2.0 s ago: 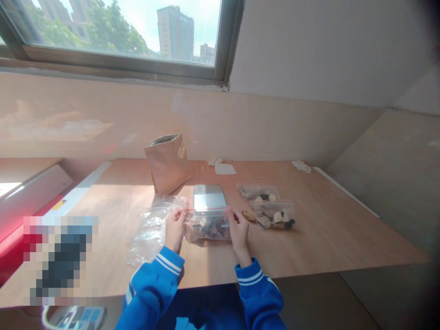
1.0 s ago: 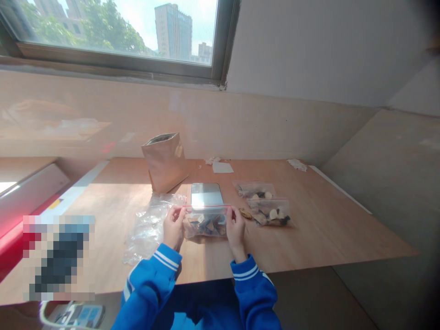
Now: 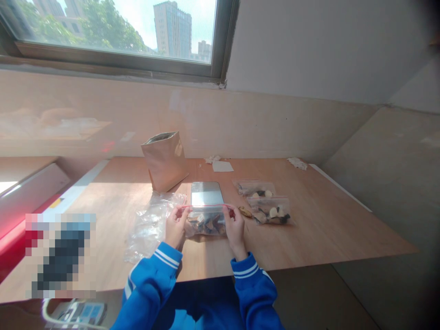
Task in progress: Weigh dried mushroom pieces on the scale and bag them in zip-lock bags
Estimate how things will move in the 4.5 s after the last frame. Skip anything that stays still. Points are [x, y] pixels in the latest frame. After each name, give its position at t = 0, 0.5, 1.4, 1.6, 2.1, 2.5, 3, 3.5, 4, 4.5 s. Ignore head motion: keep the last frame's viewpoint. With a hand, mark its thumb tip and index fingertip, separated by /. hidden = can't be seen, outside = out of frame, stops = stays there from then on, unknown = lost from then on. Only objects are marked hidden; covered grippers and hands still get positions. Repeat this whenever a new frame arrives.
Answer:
left hand: [190, 208]/[189, 208] [190, 207]/[189, 208] [190, 207]/[191, 207] [190, 207]/[191, 207] [192, 209]/[192, 208] [196, 211]/[194, 209] [196, 211]/[194, 210] [200, 213]/[198, 213] [200, 213]/[198, 213] [204, 216]/[203, 216]
right hand: [225, 207]/[223, 207] [225, 207]/[224, 208] [220, 209]/[218, 209] [220, 209]/[219, 209] [222, 208]/[220, 209] [217, 210]/[217, 210] [218, 210]/[218, 210] [213, 214]/[213, 214] [213, 214]/[213, 215] [210, 216]/[209, 216]

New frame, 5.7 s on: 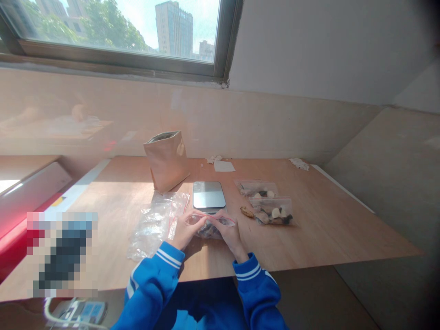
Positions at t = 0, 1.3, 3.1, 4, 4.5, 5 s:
filled zip-lock bag of dried mushrooms: [208, 226] [269, 221] [281, 222] stops
brown kraft paper pouch with red label: [167, 162] [167, 162] [177, 169] [190, 187] stops
single dried mushroom slice: [247, 213] [247, 213] [217, 192] hidden hidden hidden
left hand: [207, 218]/[206, 218] [186, 206]/[194, 218] [165, 191]/[165, 183] [164, 194]/[169, 182] stops
right hand: [210, 217]/[210, 221] [292, 200]/[279, 213] [217, 190]/[213, 186] [198, 195]/[193, 198] unknown

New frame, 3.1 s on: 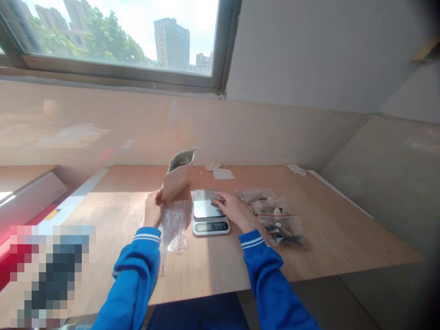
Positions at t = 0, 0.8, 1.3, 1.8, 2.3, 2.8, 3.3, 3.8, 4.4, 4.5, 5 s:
brown kraft paper pouch with red label: [177, 178] [189, 196] [191, 199] [191, 199] [189, 197] [187, 192] [182, 182] stops
handful of dried mushroom pieces: hidden hidden hidden hidden [200, 210] [219, 199] [211, 206] [222, 197] [226, 196] [225, 196] [223, 192]
right hand: [217, 199]/[213, 194] [199, 205]/[193, 208] unknown

